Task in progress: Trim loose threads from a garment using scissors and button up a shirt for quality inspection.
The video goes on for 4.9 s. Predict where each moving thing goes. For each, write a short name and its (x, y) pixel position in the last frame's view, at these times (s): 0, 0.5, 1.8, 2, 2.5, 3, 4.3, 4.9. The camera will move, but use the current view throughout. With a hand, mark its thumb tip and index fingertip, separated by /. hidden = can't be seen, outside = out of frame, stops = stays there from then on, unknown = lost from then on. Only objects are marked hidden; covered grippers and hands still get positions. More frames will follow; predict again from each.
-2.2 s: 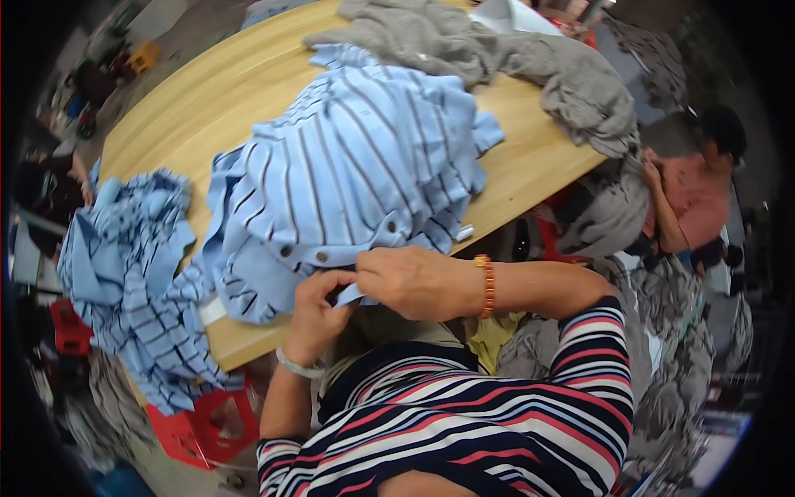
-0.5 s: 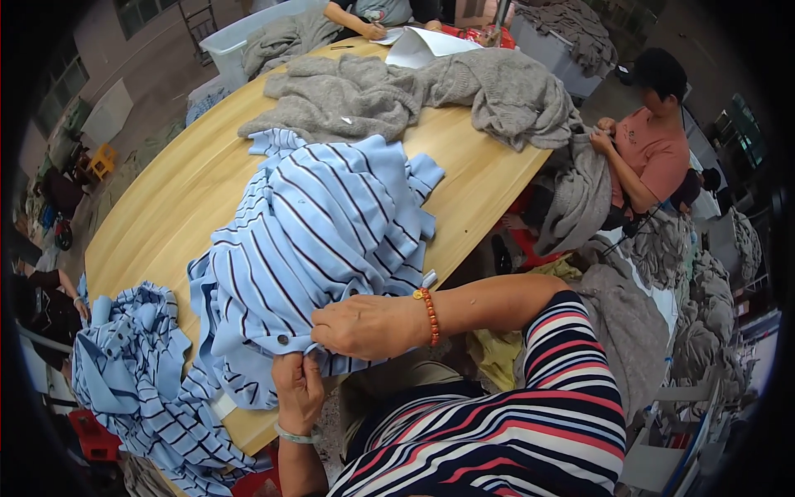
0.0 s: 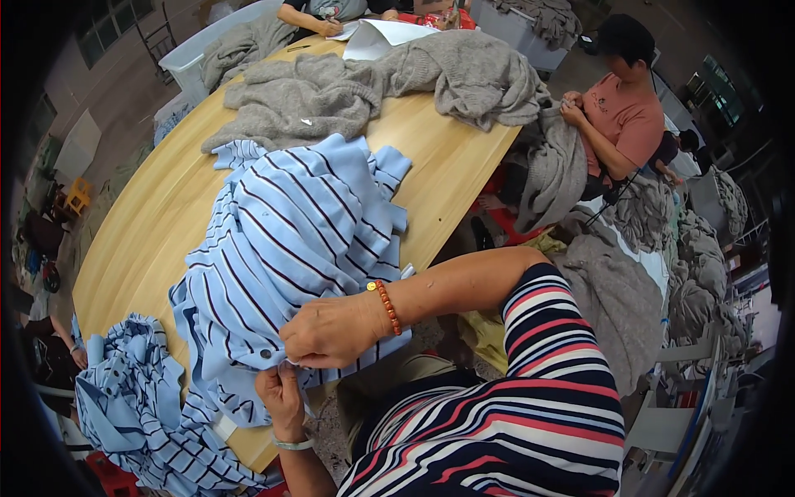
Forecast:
light blue striped polo shirt: (283, 248) (261, 296) (263, 292) (265, 295) (264, 285) (269, 271) (276, 262) (273, 257)
left hand: (287, 363)/(290, 361) (311, 389)/(302, 379) (324, 388)/(314, 382) (327, 388)/(316, 388) (318, 389)/(312, 384) (291, 378)/(292, 372) (298, 378)/(295, 373) (299, 368)/(301, 369)
right hand: (309, 362)/(310, 353) (302, 368)/(282, 365) (339, 374)/(330, 368) (335, 376)/(324, 369) (312, 372)/(302, 370) (325, 385)/(318, 378) (316, 371)/(304, 360) (327, 357)/(317, 354)

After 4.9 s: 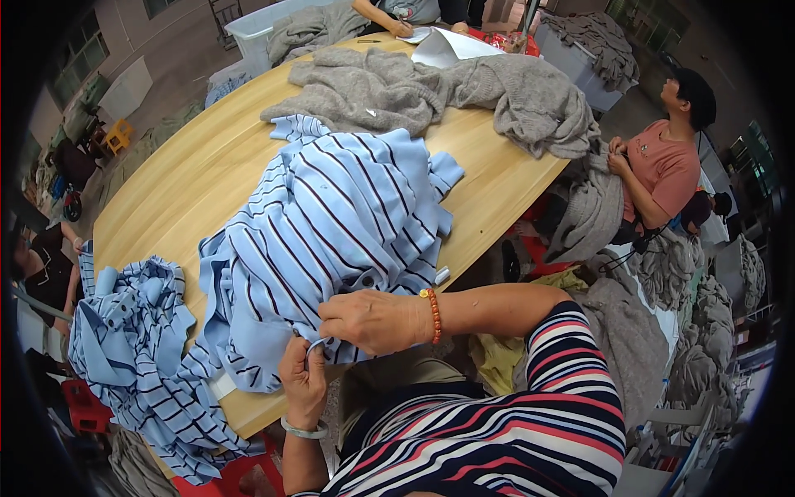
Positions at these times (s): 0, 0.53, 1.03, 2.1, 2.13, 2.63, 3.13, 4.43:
light blue striped polo shirt: (317, 234) (310, 245) (300, 272) (302, 268) (303, 267) (291, 264) (279, 273) (312, 239)
left hand: (318, 347)/(319, 348) (320, 351)/(318, 358) (327, 372)/(321, 366) (297, 346)/(302, 347) (295, 347)/(299, 346) (283, 357)/(282, 346) (295, 351)/(290, 349) (297, 356)/(295, 355)
right hand: (349, 341)/(340, 336) (331, 344)/(334, 332) (334, 363)/(311, 358) (363, 371)/(344, 372) (364, 369)/(345, 370) (352, 372)/(333, 368) (339, 370)/(330, 367) (327, 371)/(318, 362)

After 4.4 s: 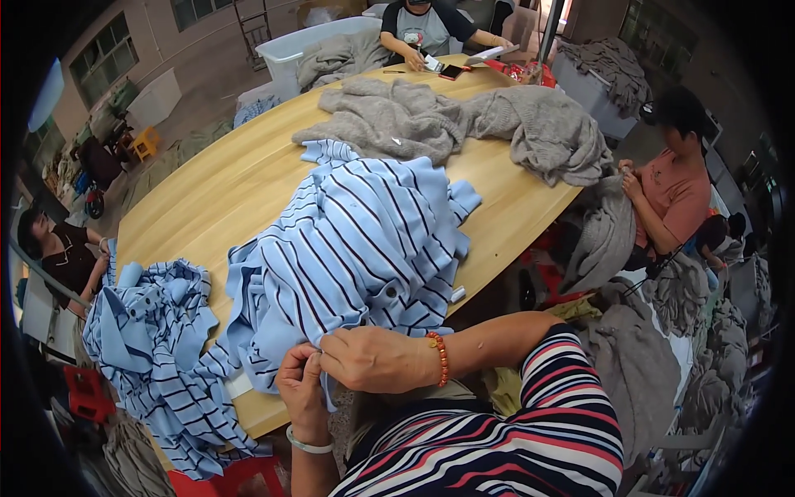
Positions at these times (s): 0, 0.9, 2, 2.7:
light blue striped polo shirt: (342, 248) (337, 250) (322, 265) (321, 267)
left hand: (317, 356)/(315, 355) (321, 353)/(321, 350) (329, 351)/(327, 342) (331, 345)/(330, 342)
right hand: (346, 369)/(338, 359) (347, 361)/(335, 351) (349, 352)/(348, 342) (357, 332)/(334, 329)

